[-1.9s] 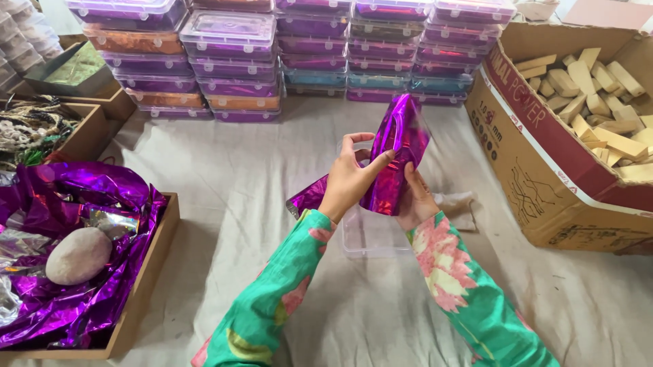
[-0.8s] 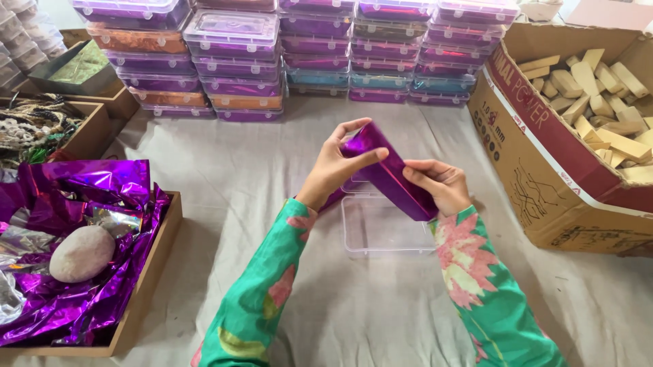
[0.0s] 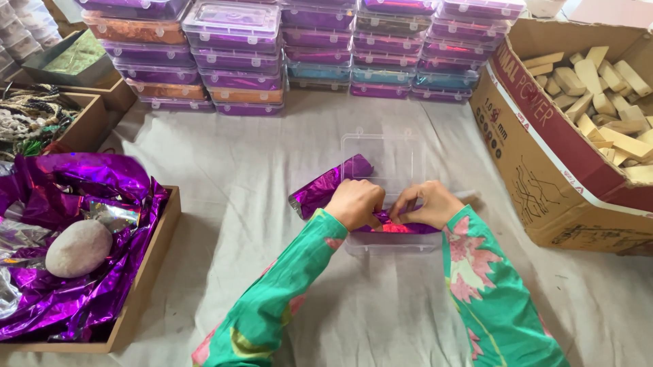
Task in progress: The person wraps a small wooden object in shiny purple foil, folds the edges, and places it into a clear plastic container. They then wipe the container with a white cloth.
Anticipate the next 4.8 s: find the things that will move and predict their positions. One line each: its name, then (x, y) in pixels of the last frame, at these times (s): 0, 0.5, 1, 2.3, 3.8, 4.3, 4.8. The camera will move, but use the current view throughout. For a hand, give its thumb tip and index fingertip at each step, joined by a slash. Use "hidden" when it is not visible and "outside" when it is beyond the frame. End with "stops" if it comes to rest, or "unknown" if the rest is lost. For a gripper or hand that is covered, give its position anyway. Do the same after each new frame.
purple foil-wrapped packet: (392, 226) (410, 233) (400, 231) (375, 229) stops
purple foil-wrapped packet: (329, 186) (329, 186) (329, 186) (333, 180) (306, 130) (383, 154) (401, 147)
clear plastic hinged container: (388, 204) (388, 204) (388, 204) (388, 204) (362, 199) (355, 202) (355, 202)
left hand: (378, 231)/(375, 212) (378, 241)/(376, 226) (351, 236)/(358, 210) (311, 178)/(311, 160) (306, 128)/(311, 133) (383, 157)/(385, 148) (398, 160)/(397, 133)
right hand: (399, 222)/(393, 214) (401, 236)/(392, 230) (433, 230)/(426, 223) (431, 204)/(431, 177) (404, 224)/(413, 224) (401, 177)/(381, 166) (412, 168)/(387, 163)

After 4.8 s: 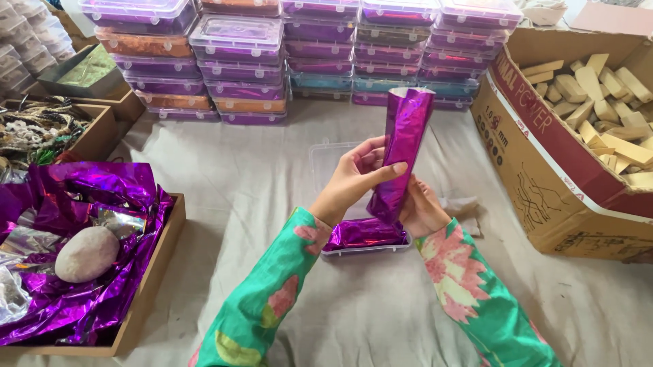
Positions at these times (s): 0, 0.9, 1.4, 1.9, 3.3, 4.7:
purple foil-wrapped packet: (400, 155) (372, 205) (368, 209) (368, 211) (363, 212) (361, 212)
left hand: (399, 167)/(398, 140) (360, 212)/(351, 186) (355, 213)/(348, 199) (350, 211)/(346, 199) (317, 209)/(315, 173) (332, 199)/(319, 179)
right hand: (414, 175)/(390, 170) (384, 206)/(387, 191) (380, 207)/(386, 193) (377, 209)/(388, 195) (426, 215)/(417, 198) (400, 211)/(400, 207)

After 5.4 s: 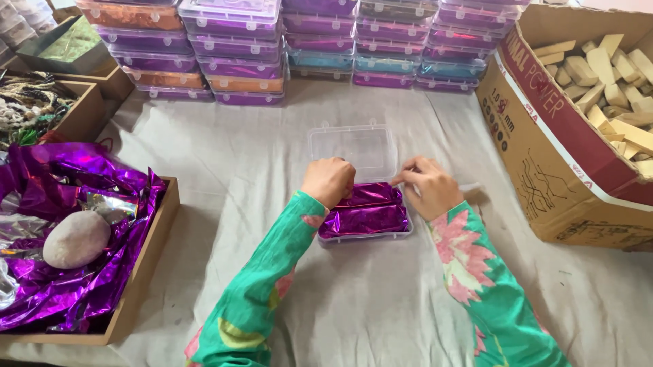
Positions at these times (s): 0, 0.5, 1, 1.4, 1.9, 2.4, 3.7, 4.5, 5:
clear plastic hinged container: (360, 192) (360, 192) (360, 192) (360, 192) (360, 192) (363, 192) (366, 208) (365, 211) (364, 199)
left hand: (343, 195)/(343, 190) (336, 194)/(341, 187) (329, 199)/(332, 186) (323, 200)/(325, 184) (310, 172)/(306, 144) (336, 145)/(317, 124) (363, 199)/(347, 192) (356, 242)/(370, 179) (363, 228)/(367, 170)
right hand: (407, 186)/(394, 183) (395, 193)/(392, 188) (392, 195)/(393, 192) (384, 196)/(377, 188) (377, 201)/(372, 193) (388, 197)/(376, 195) (368, 280)/(365, 221) (398, 243)/(389, 204) (406, 222)/(396, 195)

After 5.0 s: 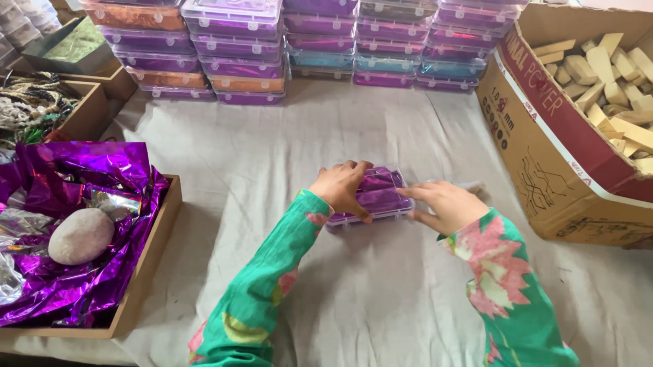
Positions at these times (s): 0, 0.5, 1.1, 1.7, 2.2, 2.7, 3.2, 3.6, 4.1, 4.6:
white cloth: (471, 192) (471, 192) (471, 192) (471, 192) (471, 192) (471, 192) (453, 192) (452, 192) (461, 190) (463, 192)
left hand: (366, 224)/(370, 166) (364, 224)/(365, 177) (355, 220)/(368, 200) (356, 213)/(362, 208) (340, 222)/(364, 184) (340, 228)/(365, 187) (340, 230)/(364, 185) (340, 229)/(364, 186) (340, 229)/(370, 188) (376, 224)/(385, 202)
right hand: (410, 217)/(399, 191) (415, 222)/(399, 208) (412, 219)/(396, 210) (406, 216)/(397, 210) (405, 217)/(400, 209) (413, 217)/(407, 199) (431, 224)/(426, 189) (433, 217)/(427, 191) (434, 208)/(430, 188) (439, 201)/(431, 188)

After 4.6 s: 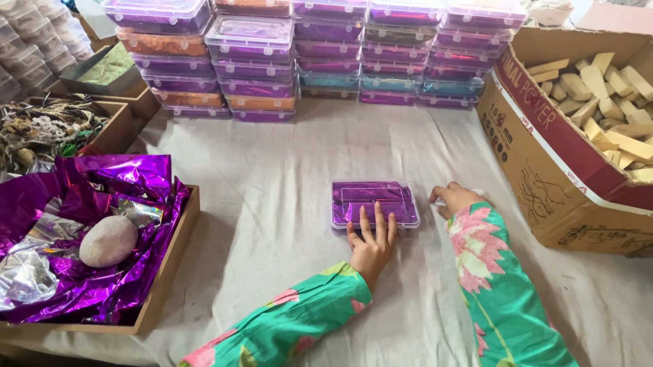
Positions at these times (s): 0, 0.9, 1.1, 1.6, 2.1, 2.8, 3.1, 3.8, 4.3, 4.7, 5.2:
white cloth: (459, 199) (437, 177) (379, 192) (391, 190) (357, 203) (391, 181) (366, 200) (359, 201) (357, 199) (390, 190) (365, 199)
left hand: (380, 232)/(388, 211) (382, 239)/(388, 216) (383, 239)/(386, 216) (388, 228)/(375, 195) (357, 233)/(345, 176) (374, 240)/(345, 176) (369, 241)/(352, 180) (362, 235)/(352, 181) (355, 233)/(349, 184) (369, 240)/(346, 183) (358, 236)/(350, 183)
right hand: (441, 213)/(434, 200) (429, 176)/(428, 168) (381, 200)/(378, 185) (383, 211)/(379, 197) (351, 235)/(341, 210) (398, 206)/(379, 187) (374, 223)/(361, 202) (356, 231)/(347, 207) (339, 259)/(349, 195) (370, 229)/(382, 178) (351, 250)/(356, 194)

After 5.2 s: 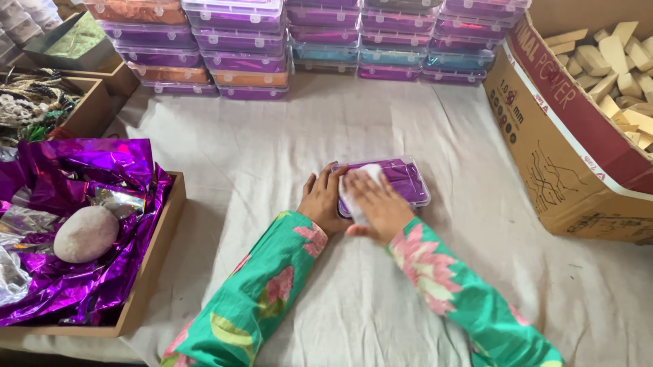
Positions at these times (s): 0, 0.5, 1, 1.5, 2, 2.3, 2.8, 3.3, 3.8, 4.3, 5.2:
white cloth: (361, 186) (355, 192) (353, 190) (365, 184) (398, 168) (416, 166) (428, 150) (353, 190) (369, 186) (386, 182) (426, 159)
left hand: (353, 222)/(344, 166) (351, 218)/(344, 165) (350, 219)/(342, 167) (359, 222)/(343, 166) (364, 225)/(345, 166) (365, 229)/(360, 168) (368, 229)/(369, 176) (349, 217)/(333, 161) (359, 220)/(338, 165) (365, 222)/(340, 166) (363, 225)/(375, 184)
right hand: (346, 237)/(350, 178) (339, 245)/(346, 180) (334, 248)/(344, 179) (345, 237)/(353, 174) (392, 182)/(400, 151) (405, 174)/(418, 142) (432, 157)/(433, 151) (338, 243)/(341, 183) (353, 236)/(351, 177) (364, 224)/(378, 166) (425, 158)/(426, 142)

